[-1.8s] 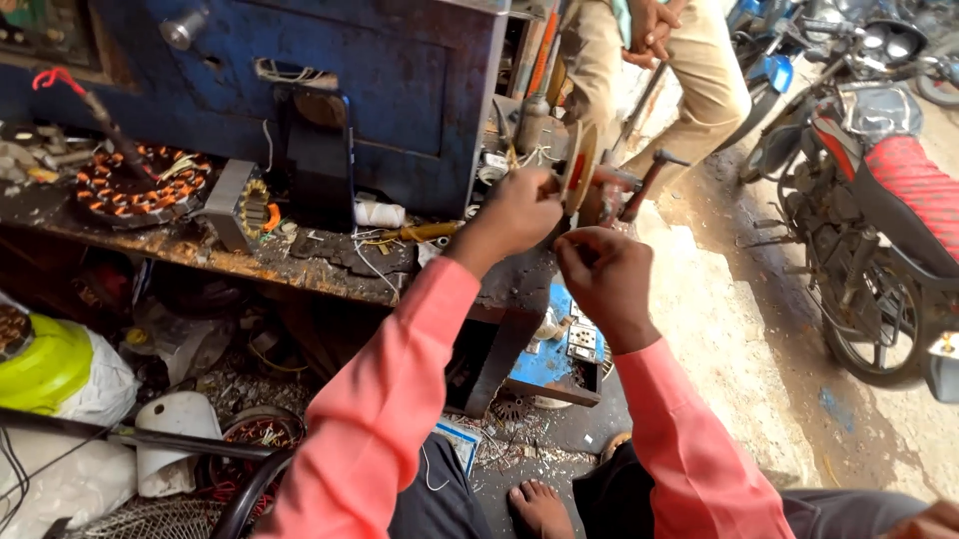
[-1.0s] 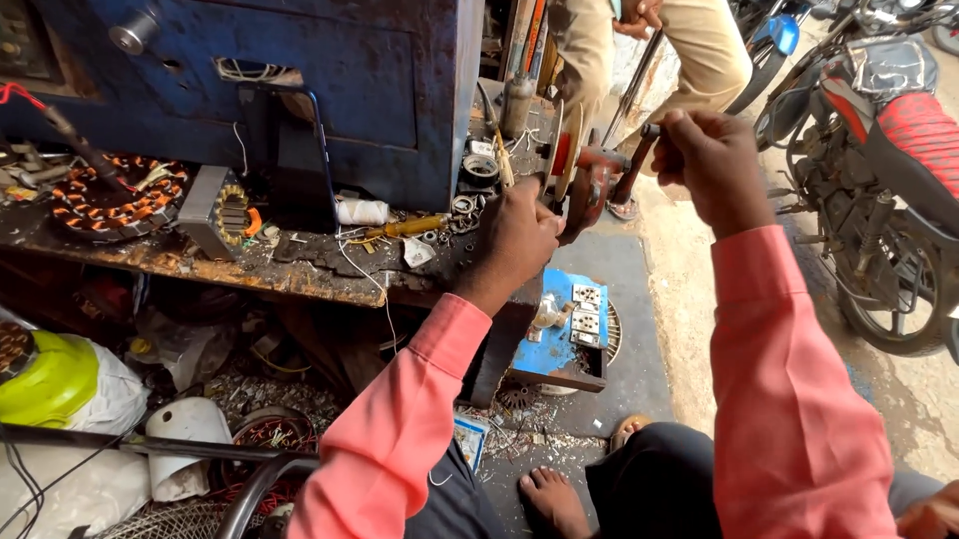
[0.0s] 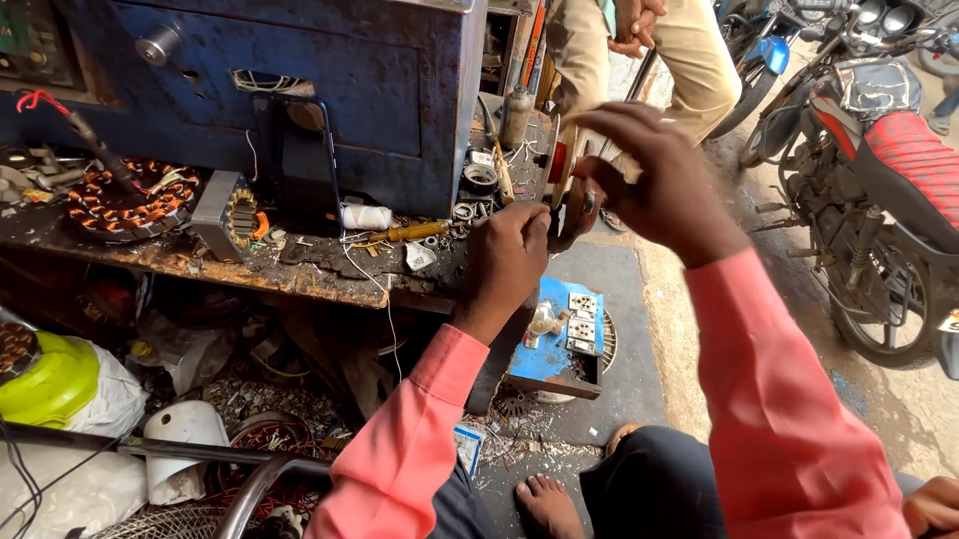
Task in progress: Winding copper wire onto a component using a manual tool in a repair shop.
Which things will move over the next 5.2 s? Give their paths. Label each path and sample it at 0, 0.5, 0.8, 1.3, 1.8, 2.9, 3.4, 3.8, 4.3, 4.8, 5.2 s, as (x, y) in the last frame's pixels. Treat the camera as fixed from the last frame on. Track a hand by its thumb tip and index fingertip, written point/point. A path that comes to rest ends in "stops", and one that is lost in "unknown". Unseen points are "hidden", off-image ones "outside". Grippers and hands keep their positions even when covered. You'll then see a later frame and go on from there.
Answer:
winder crank handle: (615, 209) (598, 227) stops
thin copper wire: (551, 208) (551, 214) (551, 224) (556, 228) (559, 238) (447, 424) (365, 464) (369, 471) (405, 486) (590, 428) (590, 313)
left hand: (546, 214)/(545, 209) (549, 222)/(547, 221) (540, 244)/(542, 243) (541, 257)/(543, 254) (550, 270)/(552, 262) (436, 436)/(438, 424) (494, 504)/(490, 493) (499, 496)/(496, 485) (518, 533)/(526, 520) (581, 443)/(589, 411) (578, 326)/(583, 319)
right hand: (578, 162)/(572, 122) (556, 125)/(544, 128) (562, 109)/(548, 127) (566, 107)/(546, 116) (573, 150)/(587, 89) (616, 409)/(608, 427) (693, 342)/(685, 375) (636, 361)/(612, 339) (617, 422)/(595, 418) (620, 429)/(605, 406) (585, 348)/(567, 300)

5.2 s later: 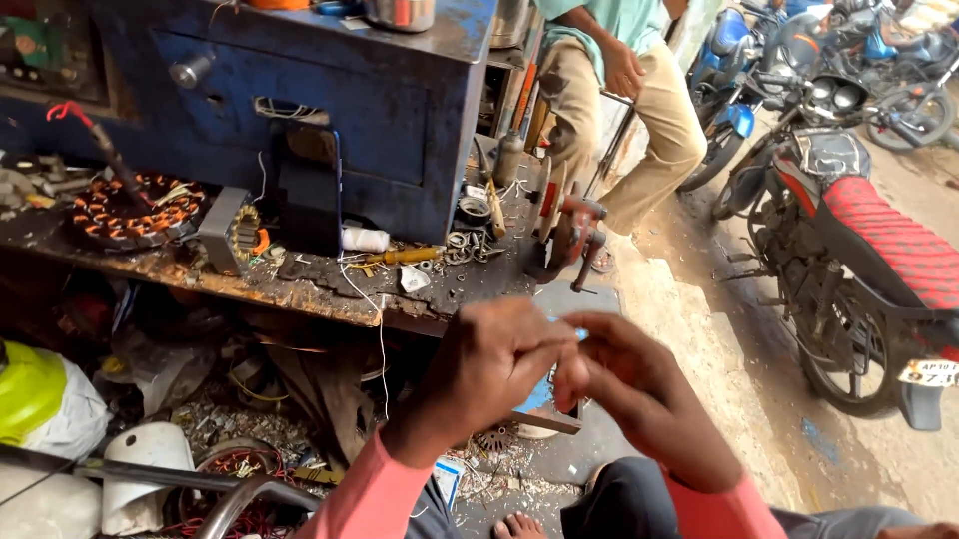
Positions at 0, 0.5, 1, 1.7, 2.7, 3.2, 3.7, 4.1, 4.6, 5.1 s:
thin copper wire: (575, 335) (549, 191) (547, 194) (547, 194) (561, 208) (568, 207) (579, 169) (572, 203) (535, 249) (541, 248)
left hand: (565, 346)/(570, 340) (536, 190)/(533, 196) (523, 203)/(523, 204) (519, 201)/(524, 204) (537, 197)/(529, 211) (557, 153)/(536, 187) (551, 153)/(543, 162) (566, 157)/(538, 181) (533, 212)/(530, 249) (545, 250)/(534, 236)
right hand: (572, 367)/(555, 325) (570, 193)/(572, 194) (567, 186)/(572, 188) (566, 187)/(570, 188) (568, 212)/(570, 214) (578, 213)/(576, 216) (598, 167)/(599, 177) (588, 200)/(584, 204) (535, 257)/(533, 267) (603, 265)/(614, 260)

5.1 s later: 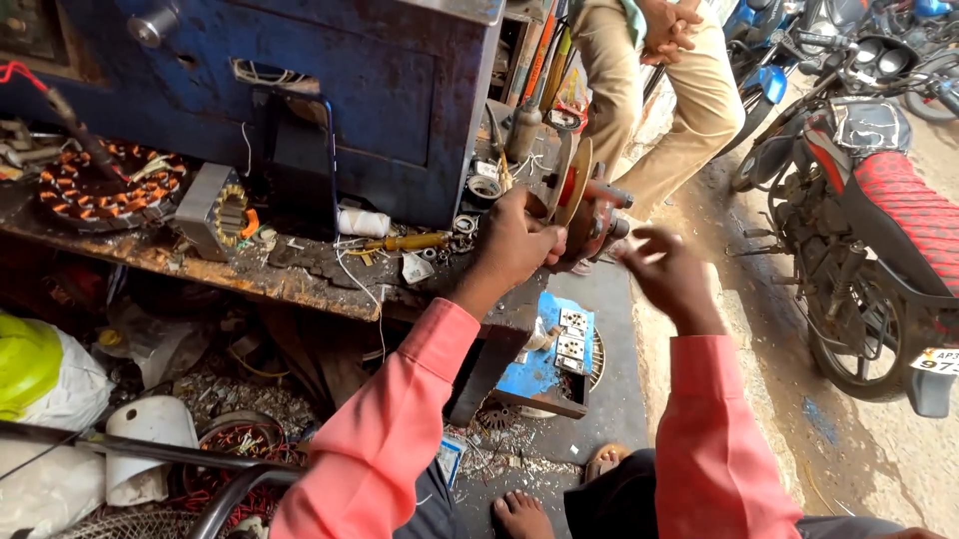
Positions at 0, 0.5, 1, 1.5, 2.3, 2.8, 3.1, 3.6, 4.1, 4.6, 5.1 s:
winder crank handle: (608, 240) (619, 243) (633, 226) (645, 198) (639, 195) (650, 179) (629, 211) (628, 215) (632, 211) (637, 220) (634, 220)
thin copper wire: (556, 225) (557, 251) (557, 248) (554, 247) (550, 246) (555, 245) (553, 247) (551, 243) (554, 246) stops
left hand: (561, 227)/(549, 211) (556, 272)/(545, 261) (540, 281)/(542, 256) (532, 281)/(531, 255) (537, 280)/(537, 256) (543, 282)/(542, 256) (542, 282)/(541, 258) (541, 283)/(539, 254) (545, 282)/(544, 249) (548, 284)/(547, 255) (546, 285)/(545, 258)
right hand: (624, 244)/(637, 236) (607, 259)/(603, 260) (627, 210)/(618, 218) (692, 182)/(686, 192) (685, 198)/(690, 201) (681, 190)/(671, 186) (601, 234)/(591, 215) (629, 216)/(632, 218) (635, 208)/(635, 206) (635, 216)/(637, 216) (628, 216)/(637, 217)

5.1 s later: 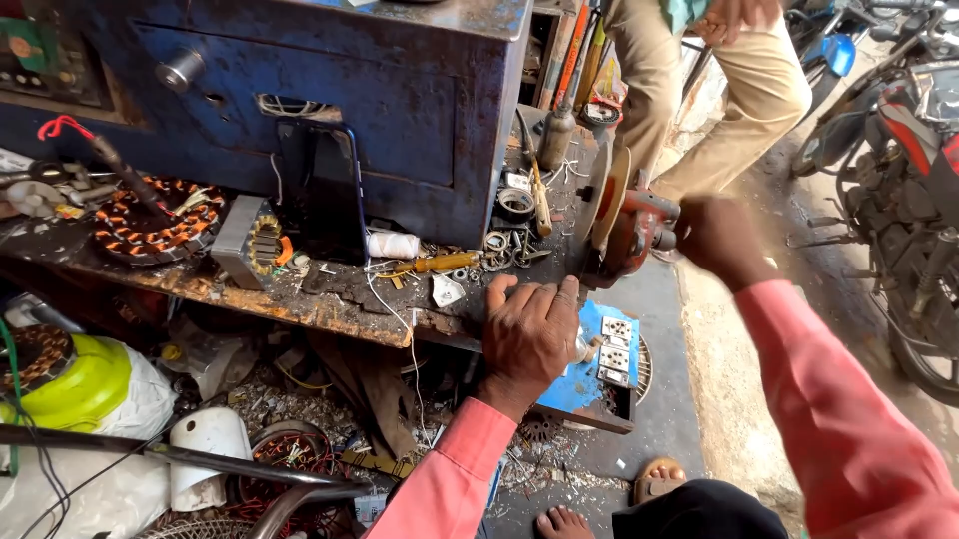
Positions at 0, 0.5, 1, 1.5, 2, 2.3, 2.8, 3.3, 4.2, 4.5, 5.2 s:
winder crank handle: (667, 237) (664, 275) (657, 274) (677, 253) (675, 201) (671, 260) (667, 218) (661, 245) (672, 255) (664, 235) (683, 189)
right hand: (665, 222)/(675, 223) (680, 312)/(665, 314) (672, 314)/(665, 315) (722, 271)/(706, 272) (696, 187)/(690, 177) (704, 291)/(694, 297) (681, 193)/(679, 187) (644, 289)/(635, 293) (738, 280)/(721, 287) (664, 213)/(669, 207) (720, 169)/(714, 171)

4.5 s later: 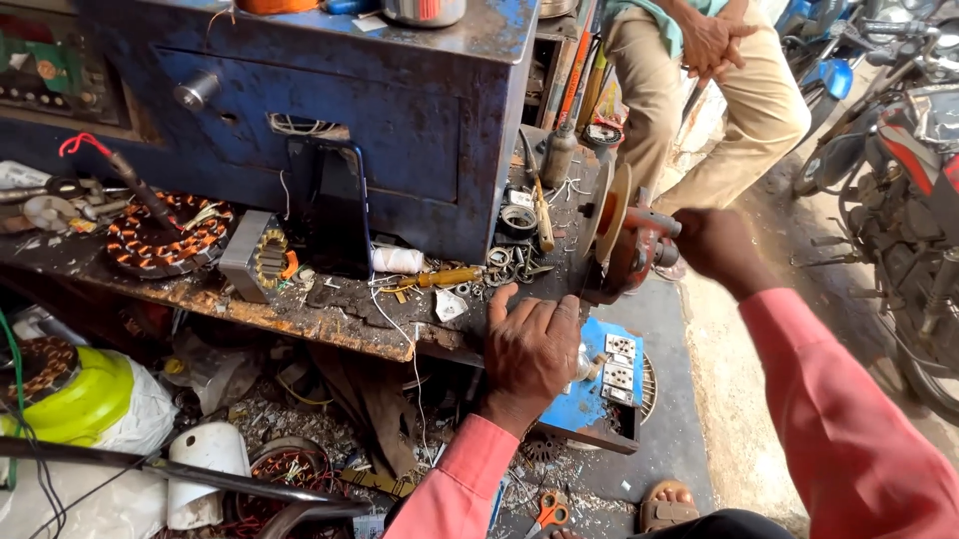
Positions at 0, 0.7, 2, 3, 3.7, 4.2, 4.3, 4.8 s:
winder crank handle: (667, 250) (684, 205) (665, 257) (669, 230) (658, 291) (658, 290) (656, 267) (661, 255)
right hand: (666, 228)/(671, 222) (721, 185)/(715, 187) (653, 256)/(662, 258) (690, 209)/(682, 211) (672, 345)/(686, 348) (668, 341)/(666, 340) (644, 297)/(647, 300) (660, 291)/(648, 298)

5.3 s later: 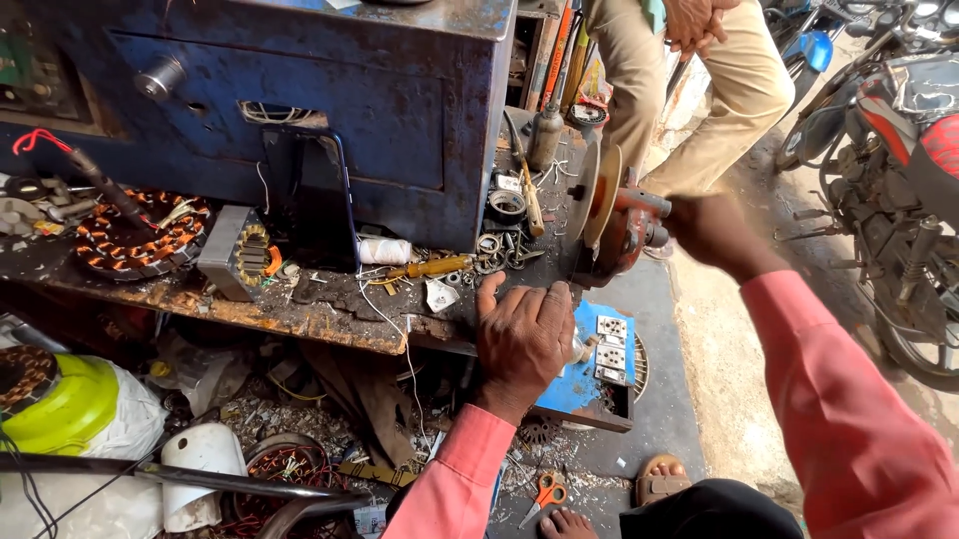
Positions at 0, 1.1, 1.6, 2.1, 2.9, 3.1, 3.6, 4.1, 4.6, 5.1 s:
winder crank handle: (659, 228) (678, 225) (669, 255) (658, 272) (679, 209) (649, 268) (652, 270) (652, 266) (648, 261) (646, 253)
right hand: (660, 214)/(672, 217) (737, 201)/(725, 218) (706, 274)/(695, 282) (673, 306)/(669, 313) (722, 175)/(717, 196) (665, 309)/(646, 304) (661, 298)/(651, 304) (655, 307)/(666, 316) (646, 298)/(642, 294) (652, 300)/(639, 305)

